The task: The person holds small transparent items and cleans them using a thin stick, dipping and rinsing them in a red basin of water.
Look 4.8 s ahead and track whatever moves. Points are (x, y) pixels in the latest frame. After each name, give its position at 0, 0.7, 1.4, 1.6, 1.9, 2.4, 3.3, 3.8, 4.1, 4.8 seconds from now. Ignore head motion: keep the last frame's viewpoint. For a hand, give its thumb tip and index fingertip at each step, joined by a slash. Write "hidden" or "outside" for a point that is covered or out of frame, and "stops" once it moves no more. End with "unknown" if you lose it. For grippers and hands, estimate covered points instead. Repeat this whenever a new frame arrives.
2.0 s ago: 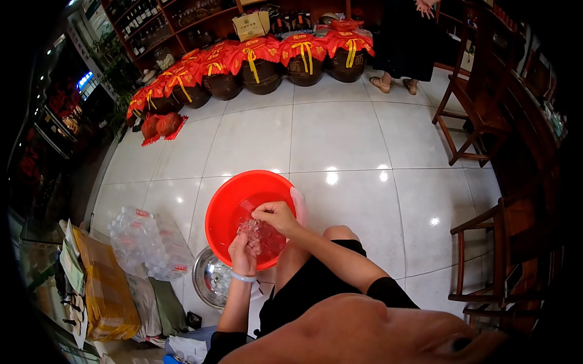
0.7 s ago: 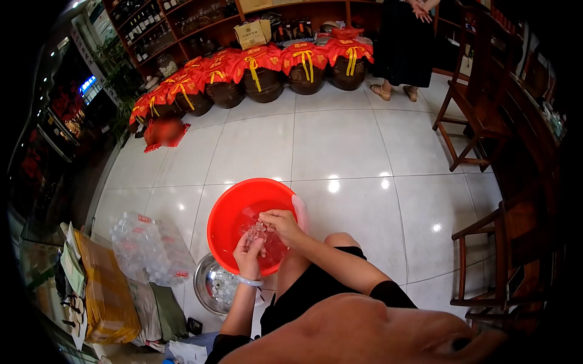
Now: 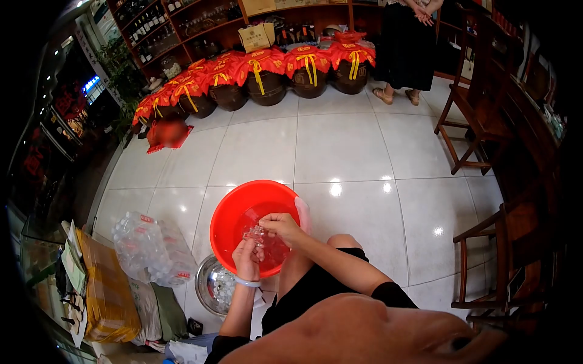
left hand: (249, 239)/(255, 240) (259, 238)/(259, 234) (262, 239)/(261, 233) (255, 240)/(258, 236) (264, 241)/(260, 233) (249, 239)/(257, 234) (264, 243)/(252, 227) (259, 248)/(249, 231) stops

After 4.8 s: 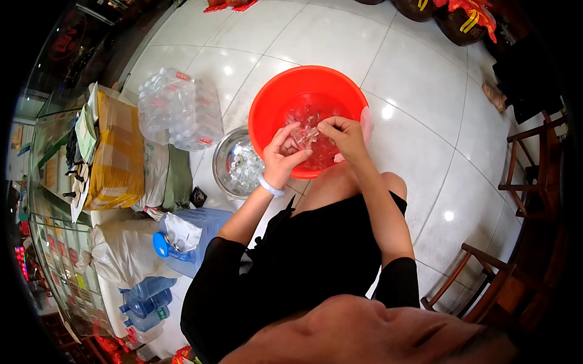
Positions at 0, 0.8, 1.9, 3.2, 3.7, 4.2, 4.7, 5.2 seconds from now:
small clear glass cup: (304, 136) (293, 121) (297, 120) (297, 120) (312, 118) (311, 117) (302, 122) (302, 117)
thin wooden stick: (316, 130) (345, 100) (332, 105) (330, 107) (336, 100) (345, 99) (336, 97) (336, 98)
left hand: (308, 152)/(299, 124) (299, 129)/(293, 118) (302, 132)/(300, 121) (303, 131)/(298, 121) (316, 115)/(318, 114) (303, 106)/(315, 111) (306, 129)/(299, 119) (307, 127)/(301, 114)
right hand: (320, 125)/(320, 129) (360, 103)/(356, 103) (349, 103)/(344, 105) (346, 104)/(342, 107) (351, 100)/(347, 102) (359, 100)/(355, 102) (349, 99)/(345, 101) (350, 98)/(347, 99)

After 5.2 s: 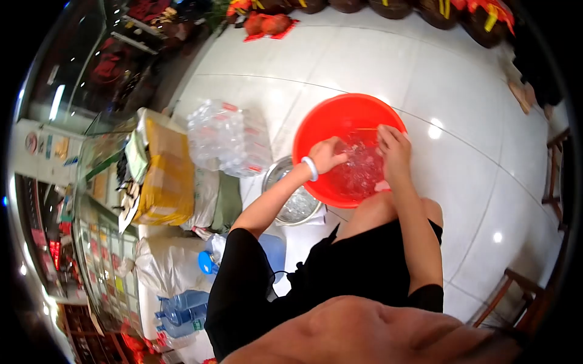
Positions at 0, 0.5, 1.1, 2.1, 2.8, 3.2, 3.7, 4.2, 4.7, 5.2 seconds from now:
small clear glass cup: (341, 148) (342, 155) (349, 156) (343, 160) (344, 155) (352, 153) (345, 154) (346, 156) stops
thin wooden stick: (368, 129) (371, 131) (369, 131) (378, 125) (373, 128) (371, 134) (364, 139) (359, 145) stops
left hand: (346, 157)/(340, 145) (345, 165)/(339, 161) (348, 155)/(351, 160) (348, 164)/(342, 167) (338, 145)/(353, 161) (341, 144)/(364, 157) (333, 145)/(356, 157) (334, 146)/(354, 160) (336, 149)/(358, 166) (334, 148)/(358, 161)
right hand: (382, 128)/(379, 129) (383, 130)/(381, 133) (383, 129)/(381, 131) (389, 125)/(386, 127) (386, 126)/(384, 129) (384, 128)/(383, 134) (376, 130)/(375, 136) (367, 136)/(367, 140) (360, 143)/(359, 146) (362, 139)/(361, 150)

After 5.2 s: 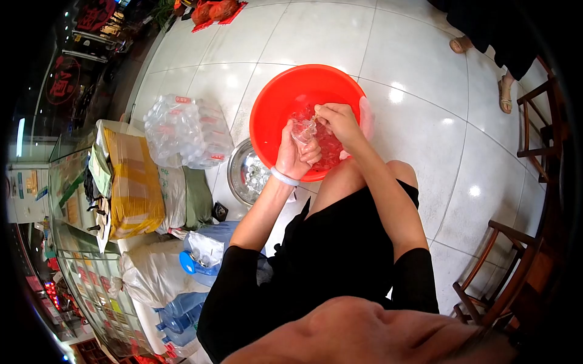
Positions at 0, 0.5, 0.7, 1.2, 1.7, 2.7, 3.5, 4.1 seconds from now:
left hand: (289, 121)/(317, 130) (288, 124)/(313, 135) (286, 124)/(310, 136) (286, 123)/(312, 137) (286, 124)/(315, 132) (287, 122)/(313, 133) (292, 125)/(303, 141) (281, 125)/(294, 152)
right hand: (318, 108)/(319, 120) (315, 110)/(317, 117) (312, 109)/(314, 120) (311, 110)/(311, 119) (314, 111)/(314, 123) (314, 110)/(313, 122) (308, 123)/(308, 123) (307, 123)/(309, 127)

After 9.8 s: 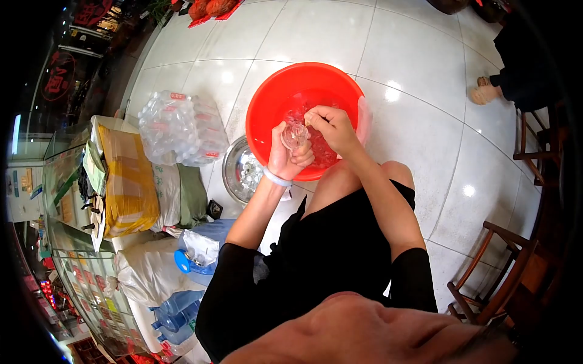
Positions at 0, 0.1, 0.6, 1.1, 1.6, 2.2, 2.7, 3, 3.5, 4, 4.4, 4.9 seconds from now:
small clear glass cup: (294, 136) (293, 137) (290, 134) (294, 140) (297, 133) (297, 139) (299, 133) (303, 124) (293, 123) stops
thin wooden stick: (305, 126) (304, 126) (307, 118) (301, 128) hidden hidden hidden (316, 117) (342, 97) (339, 98) (339, 99) (340, 105)
left hand: (279, 121)/(305, 138) (279, 122)/(304, 139) (275, 123)/(300, 131) (282, 124)/(306, 137) (283, 123)/(304, 117) (288, 121)/(304, 141) (286, 119)/(306, 132) (297, 125)/(301, 110) (297, 135)/(294, 121) (302, 129)/(301, 126) (305, 133)/(302, 119) (307, 134)/(304, 122)
right hand: (309, 115)/(308, 122) (308, 116)/(307, 124) (317, 108)/(312, 116) (305, 123)/(306, 123) (310, 123)/(309, 121) (305, 128)/(307, 128) (311, 123)/(311, 123) (325, 112)/(320, 116) (360, 89)/(353, 92) (357, 89)/(348, 94) (357, 90)/(348, 94) (358, 93)/(352, 100)

